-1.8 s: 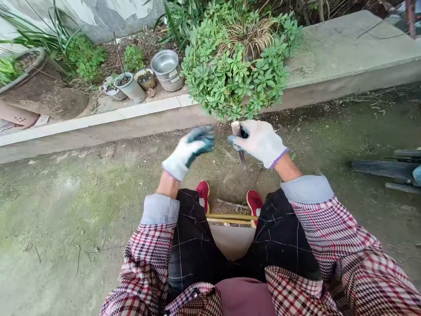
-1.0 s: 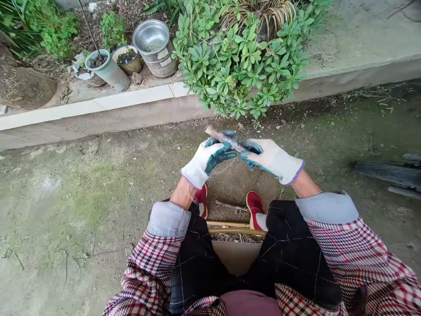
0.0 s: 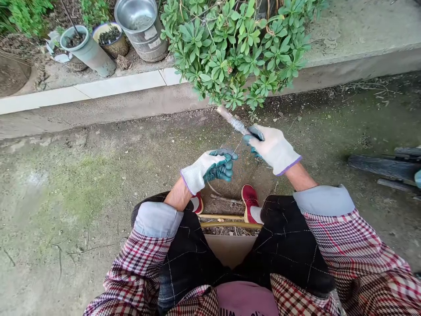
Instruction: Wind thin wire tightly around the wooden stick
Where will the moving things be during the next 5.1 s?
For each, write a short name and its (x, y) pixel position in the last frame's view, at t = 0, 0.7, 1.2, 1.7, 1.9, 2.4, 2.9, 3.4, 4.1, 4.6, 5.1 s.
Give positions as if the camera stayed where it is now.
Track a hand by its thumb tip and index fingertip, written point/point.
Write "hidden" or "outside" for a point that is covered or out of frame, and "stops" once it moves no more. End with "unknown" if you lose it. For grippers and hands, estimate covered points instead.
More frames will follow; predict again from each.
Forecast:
wooden stick wrapped with thin wire: (239, 126) (233, 187) (249, 126) (239, 142) (236, 147) (233, 181) (238, 140) (236, 173) (238, 142) (241, 138) (242, 135)
left hand: (235, 160)/(235, 159) (213, 152)/(215, 153) (226, 156)/(228, 159) (225, 161)/(226, 164) (229, 159)/(231, 164) (223, 160)/(228, 164) (226, 161)/(231, 165) (222, 160)/(224, 161) (229, 159)/(232, 162) (228, 153)/(227, 157) (226, 153)/(226, 155)
right hand: (245, 139)/(246, 142) (243, 189)/(254, 190) (248, 132)/(248, 142) unknown

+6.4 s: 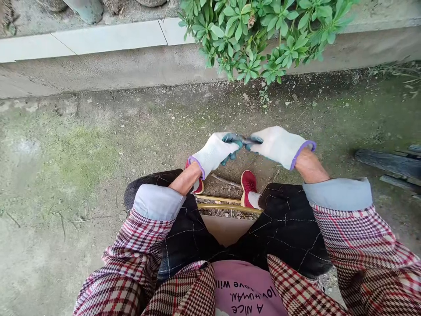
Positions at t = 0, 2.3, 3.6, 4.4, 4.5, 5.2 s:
wooden stick wrapped with thin wire: (242, 140) (235, 122) (245, 167) (246, 152) (247, 151) (254, 128)
small thin twig: (226, 181) (226, 181) (226, 181) (226, 181) (226, 181) (218, 174)
right hand: (249, 147)/(254, 151) (241, 136)/(241, 138) (254, 177)/(263, 173) (253, 163)/(261, 161) (254, 166)/(264, 163) (254, 142)/(258, 146)

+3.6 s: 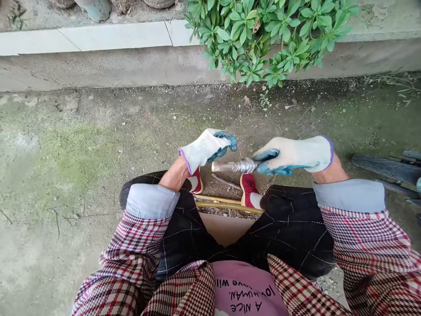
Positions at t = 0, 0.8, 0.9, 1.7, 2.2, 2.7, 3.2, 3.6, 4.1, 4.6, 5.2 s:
wooden stick wrapped with thin wire: (246, 166) (247, 150) (249, 150) (256, 128) (246, 139) (248, 154) (247, 137) (255, 125) (246, 149) (247, 152) (255, 116)
small thin twig: (226, 182) (226, 182) (226, 182) (218, 173) (214, 167) (225, 166) (218, 165) (215, 165) (213, 165) (212, 161) (217, 160)
right hand: (255, 175)/(264, 172) (255, 161)/(263, 159) (255, 164)/(265, 162) (256, 140)/(259, 145) (253, 147)/(263, 149) (255, 163)/(260, 162) (255, 144)/(264, 145) (254, 135)/(254, 143) (257, 154)/(267, 155) (252, 163)/(257, 162) (252, 125)/(253, 136)

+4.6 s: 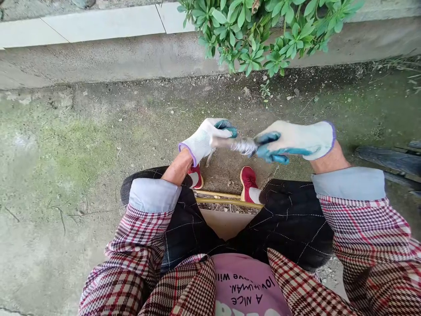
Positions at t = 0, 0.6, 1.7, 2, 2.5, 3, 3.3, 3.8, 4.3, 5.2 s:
wooden stick wrapped with thin wire: (247, 147) (255, 108) (246, 144) (242, 144) (250, 130) (247, 139) (247, 132) (247, 134) (240, 147) (247, 107)
left hand: (232, 134)/(231, 135) (239, 136)/(242, 137) unknown
right hand: (252, 158)/(257, 157) (251, 118)/(253, 129) (250, 155)/(254, 154) (252, 150)/(260, 152) (250, 141)/(251, 146) (255, 146)/(265, 146) (252, 139)/(264, 141) (255, 143)/(254, 149) (248, 154)/(257, 156) (248, 114)/(252, 125)

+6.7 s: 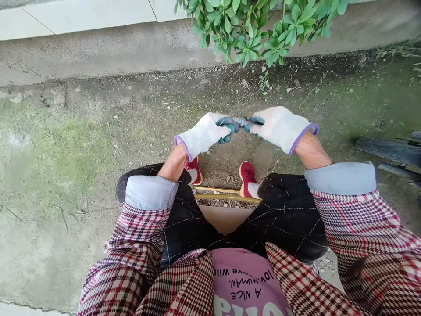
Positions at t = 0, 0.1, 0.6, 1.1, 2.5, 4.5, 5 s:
wooden stick wrapped with thin wire: hidden (241, 113) (237, 147) (243, 105) (239, 140) (243, 131) (243, 128)
small thin twig: (209, 152) (209, 151) (218, 139) hidden (219, 144) (234, 140) (231, 135)
left hand: (231, 132)/(233, 135) (234, 130)/(237, 131) (229, 127)/(228, 128) (230, 134)/(237, 135) (225, 133)/(228, 136) (233, 135)/(232, 138) (221, 127)/(225, 130)

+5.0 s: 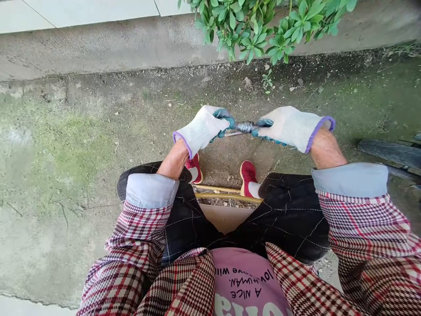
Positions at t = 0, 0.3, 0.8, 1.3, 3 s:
wooden stick wrapped with thin wire: (245, 127) (249, 125) (254, 117) (247, 134) (248, 134)
small thin twig: (234, 133) (242, 137) (242, 144) (239, 142) (237, 145)
left hand: (224, 125)/(228, 129) (232, 129)/(233, 132) (229, 123)/(230, 124) (229, 127)/(234, 130) (235, 125)/(235, 125)
right hand: (253, 132)/(265, 139) (255, 129)/(267, 134) (256, 126)/(263, 134) (249, 139)/(265, 142) (253, 144)/(260, 145)

